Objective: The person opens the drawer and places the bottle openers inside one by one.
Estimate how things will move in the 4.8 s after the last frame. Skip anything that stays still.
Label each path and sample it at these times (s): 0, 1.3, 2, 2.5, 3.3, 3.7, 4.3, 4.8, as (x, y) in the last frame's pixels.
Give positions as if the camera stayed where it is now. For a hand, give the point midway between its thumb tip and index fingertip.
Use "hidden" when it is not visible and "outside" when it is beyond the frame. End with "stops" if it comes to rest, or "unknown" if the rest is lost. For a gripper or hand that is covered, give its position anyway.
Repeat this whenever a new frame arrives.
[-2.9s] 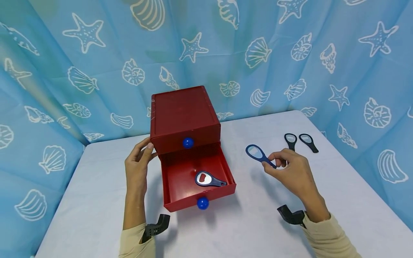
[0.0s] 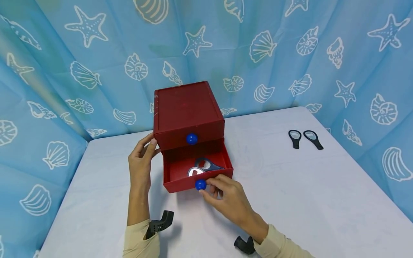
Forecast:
red middle drawer with blue knob: (197, 172) (195, 163) (193, 159) (192, 156) stops
red bottom drawer with blue knob: hidden hidden (188, 169) (188, 169) (191, 166) (193, 166) (196, 172) (199, 178)
right hand: (207, 189) (204, 172) (203, 164) (202, 160) (204, 166) (203, 170) (205, 180) (208, 190)

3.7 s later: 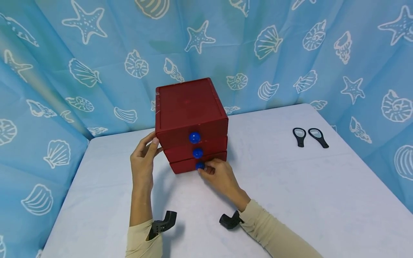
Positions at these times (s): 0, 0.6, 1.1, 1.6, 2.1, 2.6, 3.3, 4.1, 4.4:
red bottom drawer with blue knob: (195, 166) (199, 171) (201, 178) (203, 183) (204, 187) stops
right hand: (205, 169) (208, 180) (210, 190) (212, 199) (214, 207) (226, 199) (268, 155) (296, 145) (302, 145)

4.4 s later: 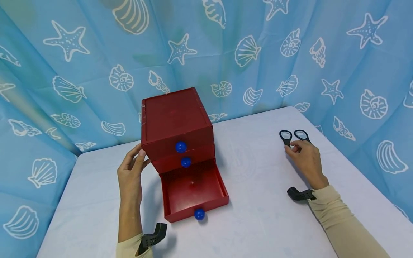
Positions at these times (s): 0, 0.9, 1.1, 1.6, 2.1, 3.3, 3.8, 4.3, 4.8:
black bottle opener: (286, 138) (286, 140) (288, 141) (281, 142) (271, 147) (240, 165) (222, 175) (208, 184) (205, 197)
right hand: (288, 146) (294, 148) (296, 150) (291, 152) (282, 156) (253, 173) (236, 183) (222, 189) (238, 176)

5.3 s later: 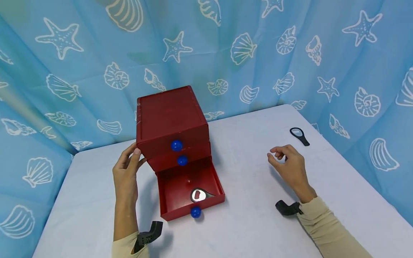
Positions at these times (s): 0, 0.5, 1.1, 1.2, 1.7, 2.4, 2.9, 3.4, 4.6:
black bottle opener: (299, 135) (299, 135) (300, 136) (300, 135) (302, 135) (300, 137) (295, 138) (290, 142) (272, 150)
right hand: (271, 154) (299, 143) (305, 145) (304, 145) (308, 142) (306, 145) (303, 146) (299, 149) (283, 157)

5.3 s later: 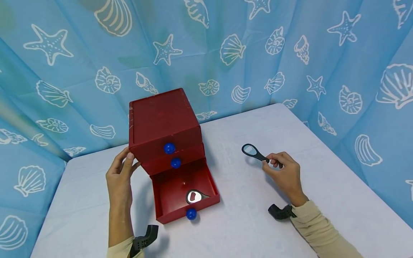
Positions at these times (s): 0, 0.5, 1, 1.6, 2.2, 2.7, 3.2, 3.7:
black bottle opener: (254, 153) (245, 159) (239, 162) (224, 170) (208, 177) (199, 186) (195, 191) (195, 191)
right hand: (266, 160) (258, 165) (252, 169) (239, 176) (223, 182) (212, 187) (195, 218) (194, 211)

